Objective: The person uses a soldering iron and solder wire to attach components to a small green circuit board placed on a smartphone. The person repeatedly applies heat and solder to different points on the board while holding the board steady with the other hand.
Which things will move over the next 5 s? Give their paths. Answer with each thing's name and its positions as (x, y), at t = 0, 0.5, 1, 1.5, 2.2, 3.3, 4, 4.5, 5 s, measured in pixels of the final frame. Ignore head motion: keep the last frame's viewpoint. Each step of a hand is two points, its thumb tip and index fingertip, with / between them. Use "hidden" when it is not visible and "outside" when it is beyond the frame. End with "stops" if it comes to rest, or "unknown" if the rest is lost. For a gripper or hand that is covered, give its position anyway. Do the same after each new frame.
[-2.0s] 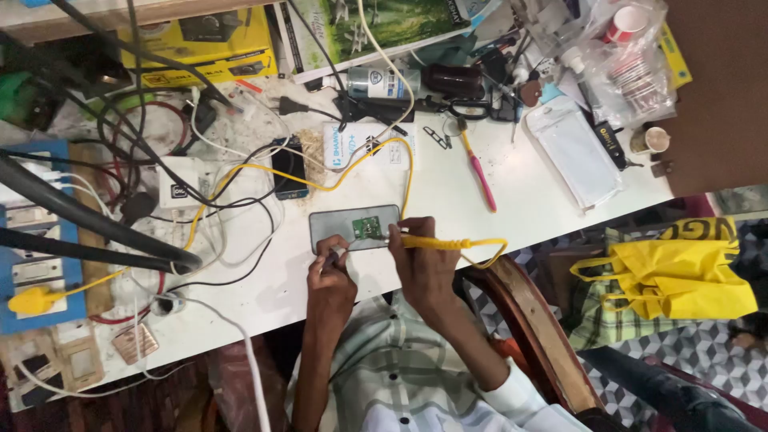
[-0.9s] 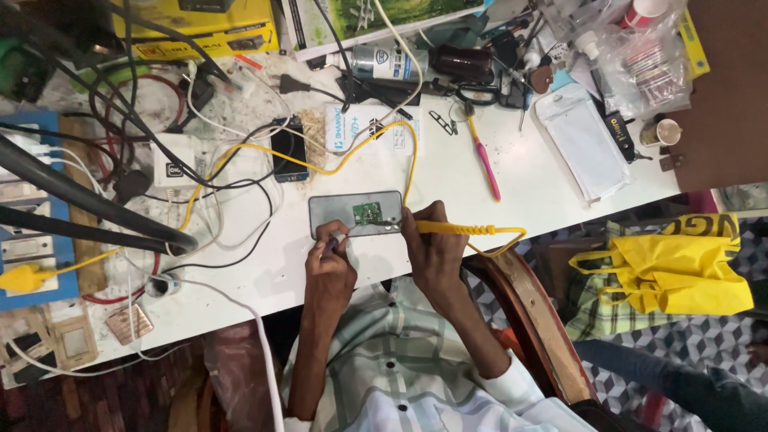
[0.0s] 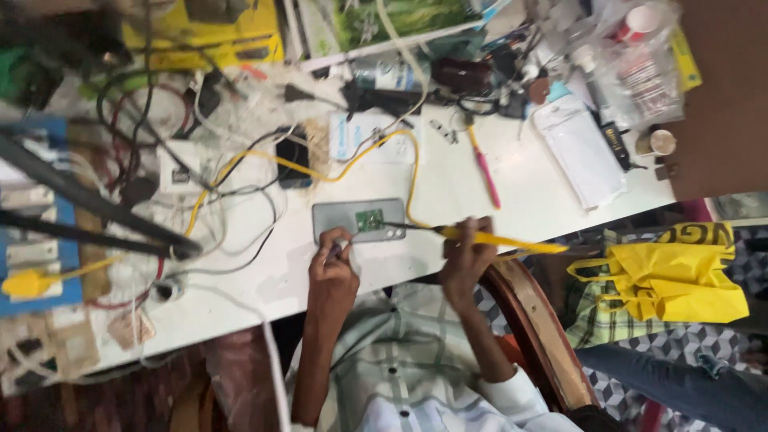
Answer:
yellow soldering iron: (466, 235) (472, 222) (461, 228) (459, 229) (457, 229) (457, 229) (437, 231) (468, 233) (458, 234)
right hand: (473, 216)/(463, 229) (484, 208)/(470, 220) (473, 214)/(460, 226) (472, 215)/(459, 225) (467, 215)/(456, 226) (468, 216)/(457, 228) (427, 217)/(433, 223) (479, 221)/(467, 228) (469, 224)/(462, 232)

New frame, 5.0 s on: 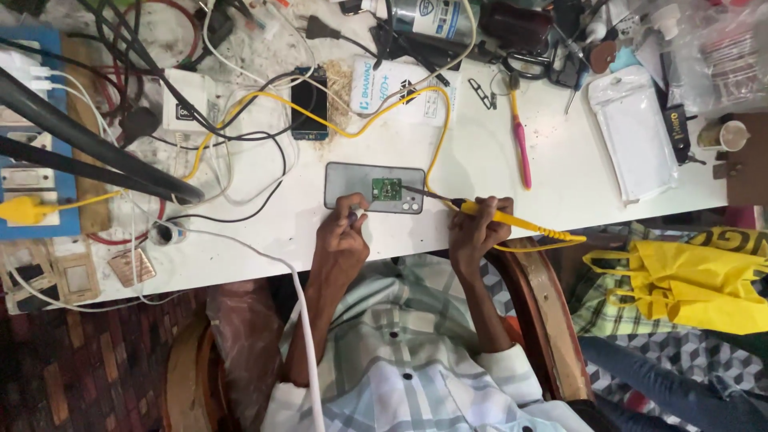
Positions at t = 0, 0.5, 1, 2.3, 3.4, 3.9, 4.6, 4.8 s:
yellow soldering iron: (480, 210) (476, 219) (477, 219) (471, 224) (550, 225) (757, 202) (588, 213) (514, 205)
right hand: (493, 201)/(484, 208) (489, 209)/(479, 215) (490, 211)/(481, 214) (472, 209)/(470, 220) (548, 221)/(553, 212) (716, 221)/(694, 189) (579, 214)/(592, 184) (514, 220)/(514, 197)

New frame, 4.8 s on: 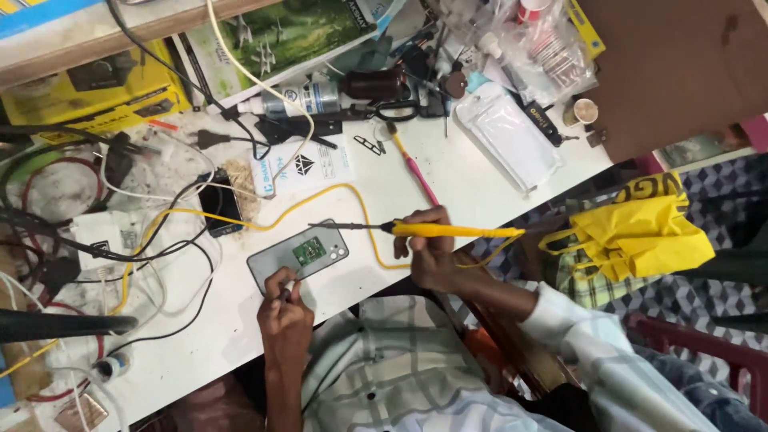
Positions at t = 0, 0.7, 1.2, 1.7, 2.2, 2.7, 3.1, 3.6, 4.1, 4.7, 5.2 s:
yellow soldering iron: (416, 229) (422, 233) (438, 178) (417, 213) (388, 226) (382, 229) (385, 229) (386, 232) (390, 238) (385, 237) (385, 234)
small purple-handled screwdriver: (286, 294) (280, 298) (279, 298) (282, 300) (283, 307) (279, 305) (282, 303) (264, 298) stops
left hand: (296, 289)/(296, 286) (295, 297)/(294, 298) (290, 293)/(287, 319) (290, 295)/(285, 317) (295, 301)/(292, 311) (292, 299)/(286, 311) (291, 297)/(286, 314) (279, 298)/(252, 293) (283, 296)/(261, 294) (283, 299)/(252, 290) (285, 297)/(263, 297)
right hand: (420, 242)/(415, 223) (420, 237)/(419, 226) (433, 178)/(438, 170) (425, 205)/(417, 206) (394, 213)/(389, 220) (384, 214)/(382, 221) (385, 217)/(381, 223) (387, 220)/(385, 228) (387, 224)/(386, 233) (378, 228)/(382, 234) (384, 223)/(382, 233)

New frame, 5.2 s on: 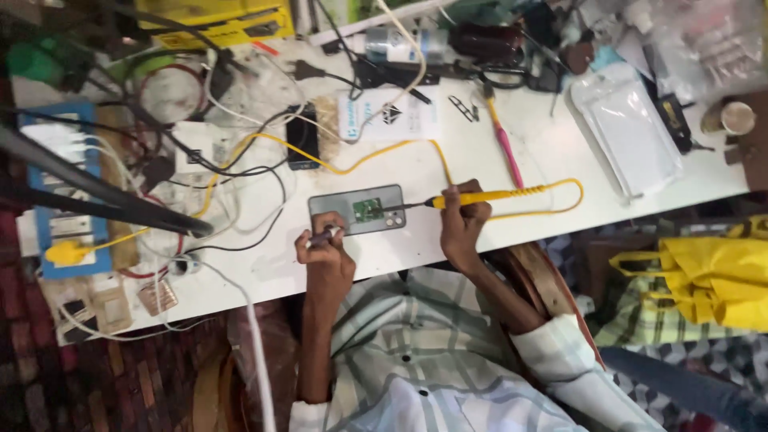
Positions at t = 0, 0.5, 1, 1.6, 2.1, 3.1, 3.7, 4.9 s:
right hand: (451, 189)/(446, 199) (451, 191)/(445, 202) (456, 189)/(448, 203) (457, 189)/(447, 200) (459, 191)/(452, 199) (463, 191)/(454, 200) (466, 190)/(456, 200) (456, 196)/(455, 206)

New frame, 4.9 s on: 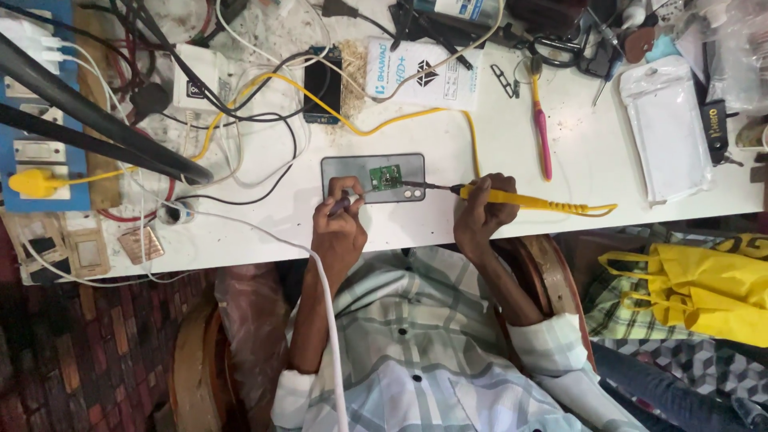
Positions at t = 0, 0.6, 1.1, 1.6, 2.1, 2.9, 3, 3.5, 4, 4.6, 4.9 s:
yellow soldering iron: (480, 194) (484, 191) (489, 188) (489, 191) (493, 188) (492, 188) (492, 188) (493, 186) (490, 185) (489, 187) (496, 183)
left hand: (355, 207)/(340, 208) (356, 207)/(339, 203) (357, 210)/(340, 201) (358, 205)/(341, 198) (353, 203)/(333, 194) (349, 205)/(332, 196) (351, 207)/(335, 197) (357, 210)/(341, 198) (359, 209)/(342, 199) (361, 207)/(342, 197) (358, 209)/(348, 200)
right hand: (486, 182)/(481, 192) (498, 177)/(482, 185) (501, 180)/(486, 182) (504, 177)/(489, 184) (509, 176)/(492, 181) (508, 174)/(492, 182) (508, 174)/(492, 182) (507, 174)/(493, 178) (501, 173)/(491, 179) (502, 174)/(487, 183) (511, 173)/(496, 176)

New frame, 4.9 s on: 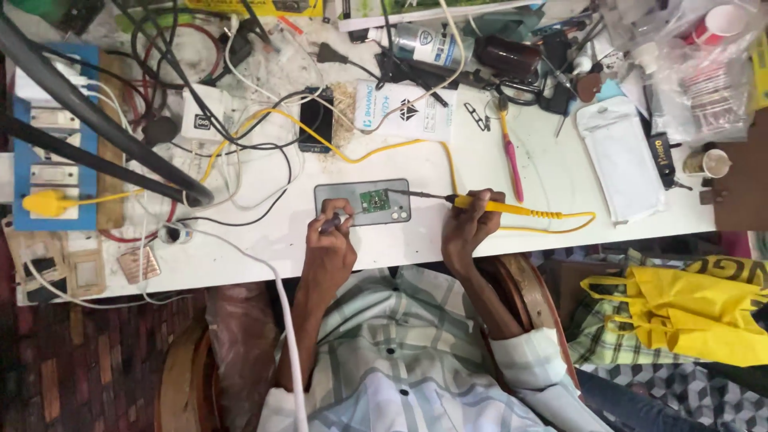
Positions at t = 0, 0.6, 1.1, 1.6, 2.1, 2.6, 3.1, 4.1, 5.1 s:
right hand: (486, 194)/(473, 199) (485, 194)/(474, 201) (468, 194)/(461, 203) (482, 194)/(470, 200) (481, 195)/(470, 198) (491, 193)/(473, 197) (486, 195)/(471, 199) (480, 193)/(471, 200) (479, 191)/(466, 199)

